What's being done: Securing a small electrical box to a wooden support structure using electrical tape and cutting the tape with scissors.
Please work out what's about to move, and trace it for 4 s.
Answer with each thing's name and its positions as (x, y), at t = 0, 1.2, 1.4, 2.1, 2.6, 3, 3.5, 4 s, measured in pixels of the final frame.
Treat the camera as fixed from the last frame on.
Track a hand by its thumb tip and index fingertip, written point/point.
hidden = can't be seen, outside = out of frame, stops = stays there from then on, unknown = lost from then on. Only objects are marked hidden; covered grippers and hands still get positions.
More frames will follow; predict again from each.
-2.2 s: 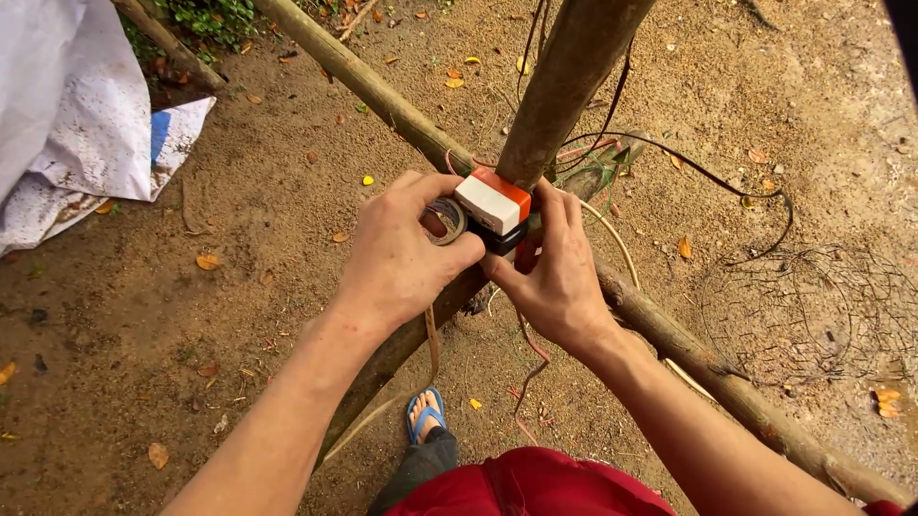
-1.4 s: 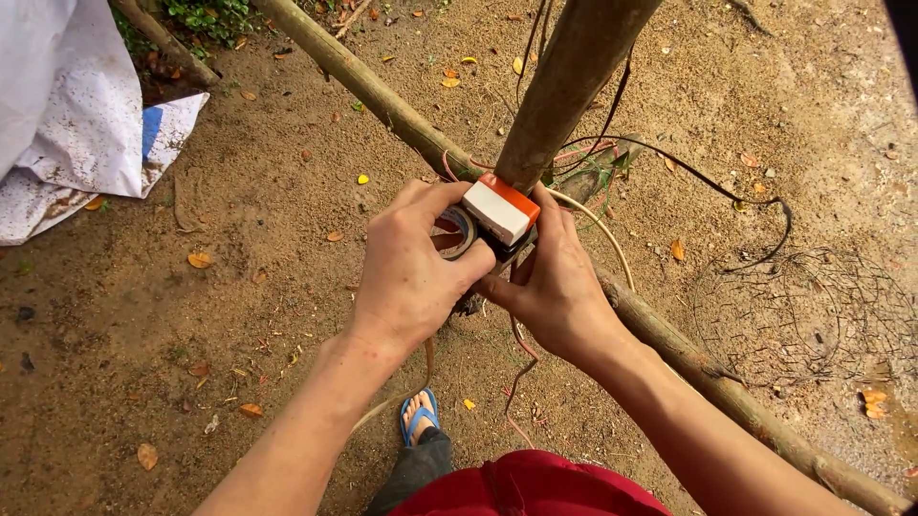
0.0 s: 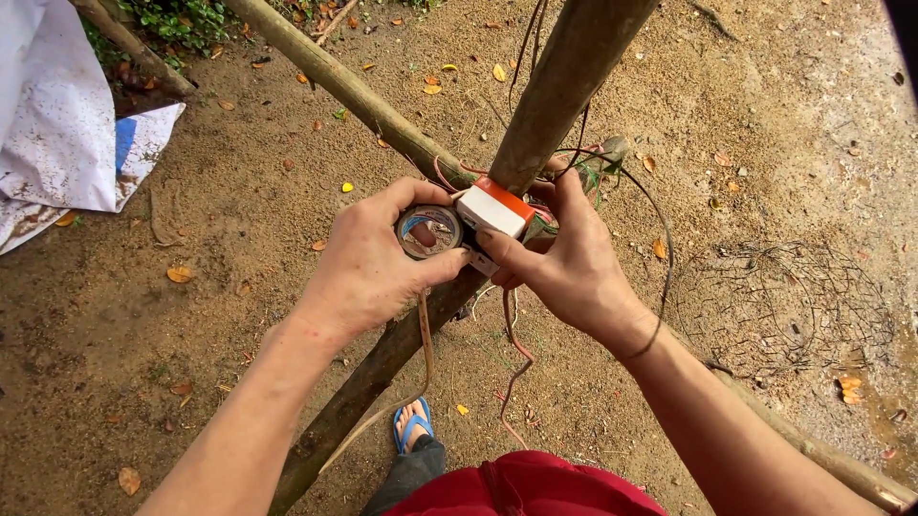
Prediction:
roll of black electrical tape: (427, 232) (414, 199) (415, 190) (429, 183) (440, 187) (447, 179) (456, 163) (470, 147)
left hand: (463, 259)/(452, 210) (442, 232)/(438, 176) (442, 226)/(437, 170) (446, 221)/(457, 168) (437, 185)/(446, 168) (444, 168)/(453, 162) (452, 152)/(456, 137) (467, 141)/(473, 131)

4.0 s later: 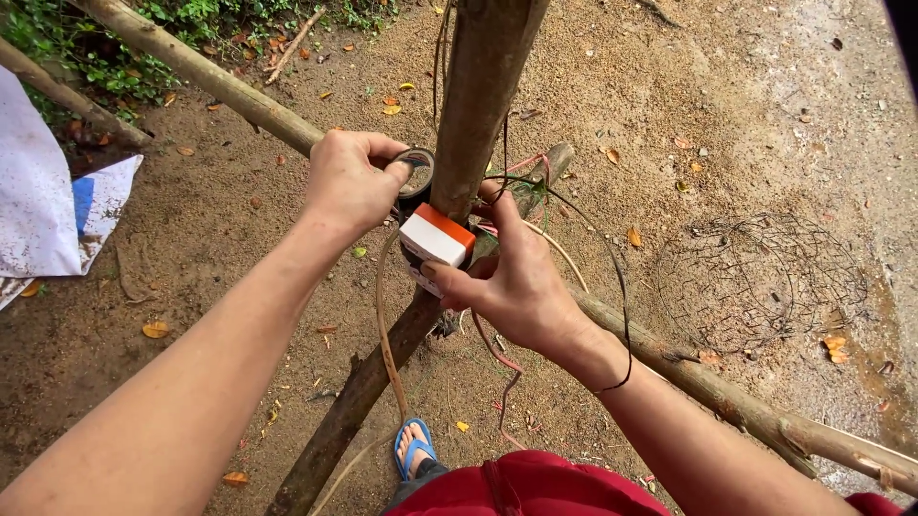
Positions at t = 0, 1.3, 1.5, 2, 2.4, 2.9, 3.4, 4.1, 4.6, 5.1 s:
roll of black electrical tape: (413, 175) (486, 167) (481, 172) (481, 176) stops
left hand: (409, 170)/(414, 159) (476, 163)/(466, 168) (462, 168)/(455, 175) (438, 179)/(457, 168) (420, 189)/(451, 149) (394, 215)/(414, 160) (484, 268)/(385, 185) (471, 233)/(382, 193) (465, 229)/(376, 204) (467, 232)/(386, 203)
right hand: (431, 273)/(460, 194) (434, 278)/(473, 189) (454, 303)/(473, 190) (513, 211)/(496, 156) (484, 197)/(472, 179) (478, 195)/(470, 180) (485, 197)/(475, 177) (492, 199)/(476, 181) (493, 202)/(506, 199) (490, 208)/(496, 198)

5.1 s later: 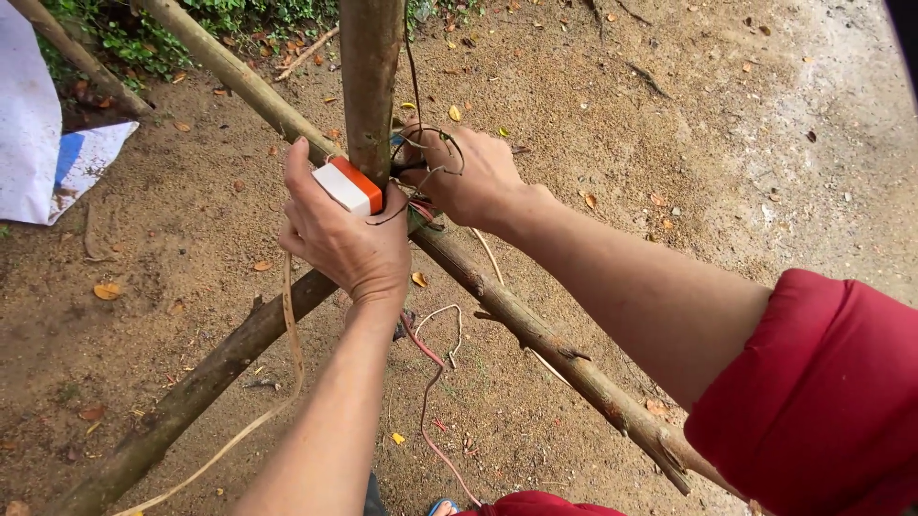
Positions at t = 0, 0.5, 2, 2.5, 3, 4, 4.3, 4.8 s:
roll of black electrical tape: (406, 152) (415, 165) (409, 230) (398, 264) (366, 286) (360, 290) (345, 291) (341, 287)
left hand: (389, 196)/(302, 140) (391, 196)/(306, 143) (374, 225)/(317, 158) (373, 229)/(322, 166) (380, 229)/(343, 167) (371, 228)/(340, 173) (370, 230)/(344, 178) (350, 236)/(307, 178)
right hand: (411, 175)/(421, 169) (430, 191)/(434, 175) (417, 267)/(422, 254) (399, 304)/(406, 284) (383, 319)/(377, 302) (379, 332)/(380, 310) (369, 326)/(363, 312) (349, 323)/(351, 300)

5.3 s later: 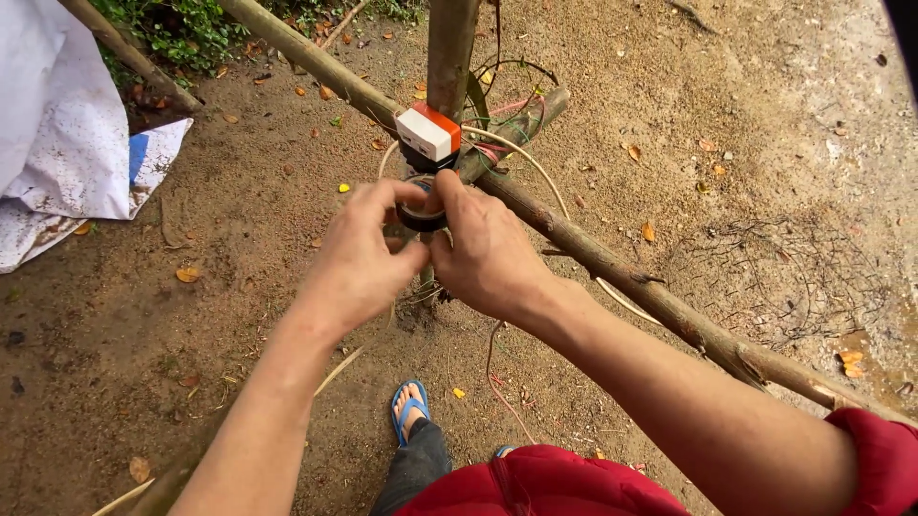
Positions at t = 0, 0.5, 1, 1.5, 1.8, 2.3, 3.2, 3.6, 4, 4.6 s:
roll of black electrical tape: (422, 205) (417, 194) (415, 189) (408, 178) (408, 180) (407, 180) (403, 181) (402, 180) (399, 171) (392, 168)
left hand: (421, 242)/(427, 202) (420, 224)/(415, 212) (420, 217)/(410, 208) (422, 196)/(403, 204) (424, 197)/(401, 202) (419, 199)/(397, 204) (425, 202)/(397, 205) (422, 199)/(392, 201) (421, 193)/(391, 196) (403, 195)/(381, 189)
right hand: (442, 236)/(432, 218) (473, 224)/(483, 170) (440, 197)/(468, 144) (438, 184)/(463, 130) (438, 185)/(465, 129) (432, 196)/(458, 161) (407, 105)/(459, 148) (427, 122)/(437, 159) (428, 109)/(445, 148) (429, 114)/(422, 143)

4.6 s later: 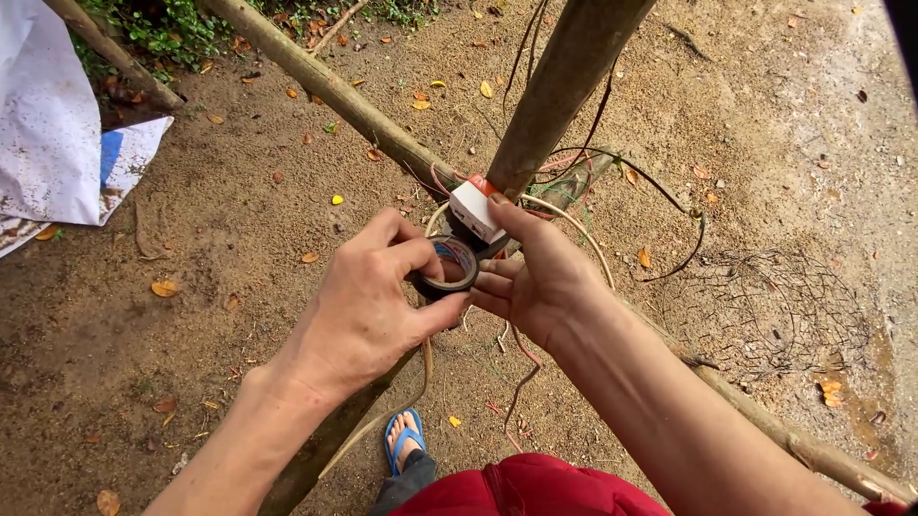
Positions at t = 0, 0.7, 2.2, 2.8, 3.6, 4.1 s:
roll of black electrical tape: (448, 267) (429, 225) (435, 237) (427, 230) (426, 222) (415, 239)
left hand: (460, 298)/(435, 291) (453, 249)/(418, 232) (455, 270)/(444, 197) (453, 254)/(451, 203) (446, 239)/(441, 219) (445, 260)/(428, 215)
right hand: (488, 201)/(473, 228) (489, 199)/(478, 216) (457, 262)/(512, 196) (455, 266)/(508, 198) (448, 263)/(500, 204) (458, 259)/(504, 204)

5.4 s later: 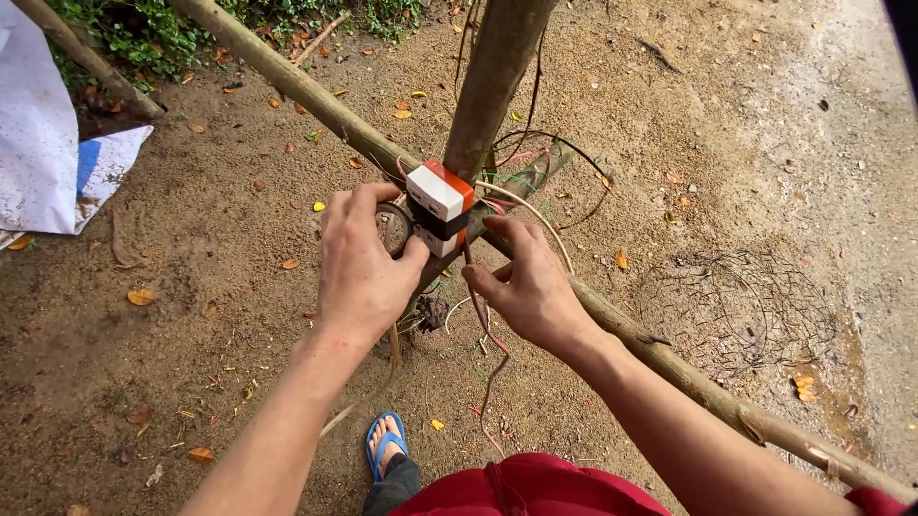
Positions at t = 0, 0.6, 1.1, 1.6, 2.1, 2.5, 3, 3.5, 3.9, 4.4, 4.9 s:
roll of black electrical tape: (393, 229) (401, 227) (400, 222) (386, 218) (381, 201) (380, 199) (377, 195) (365, 181) (377, 165) (379, 165) (357, 203)
left hand: (409, 240)/(390, 190) (447, 248)/(406, 189) (449, 246)/(413, 194) (418, 249)/(395, 185) (406, 224)/(399, 177) (408, 217)/(395, 173) (408, 219)/(393, 175) (395, 209)/(378, 163) (395, 194)/(394, 149) (390, 193)/(398, 147) (384, 230)/(377, 183)
right hand: (464, 272)/(488, 218) (486, 306)/(485, 266) (501, 332)/(492, 297) (488, 308)/(492, 267) (414, 225)/(492, 157) (408, 230)/(468, 170) (415, 223)/(466, 175) (411, 212)/(456, 176) (416, 216)/(458, 176) (411, 215)/(458, 175) (418, 229)/(465, 176)

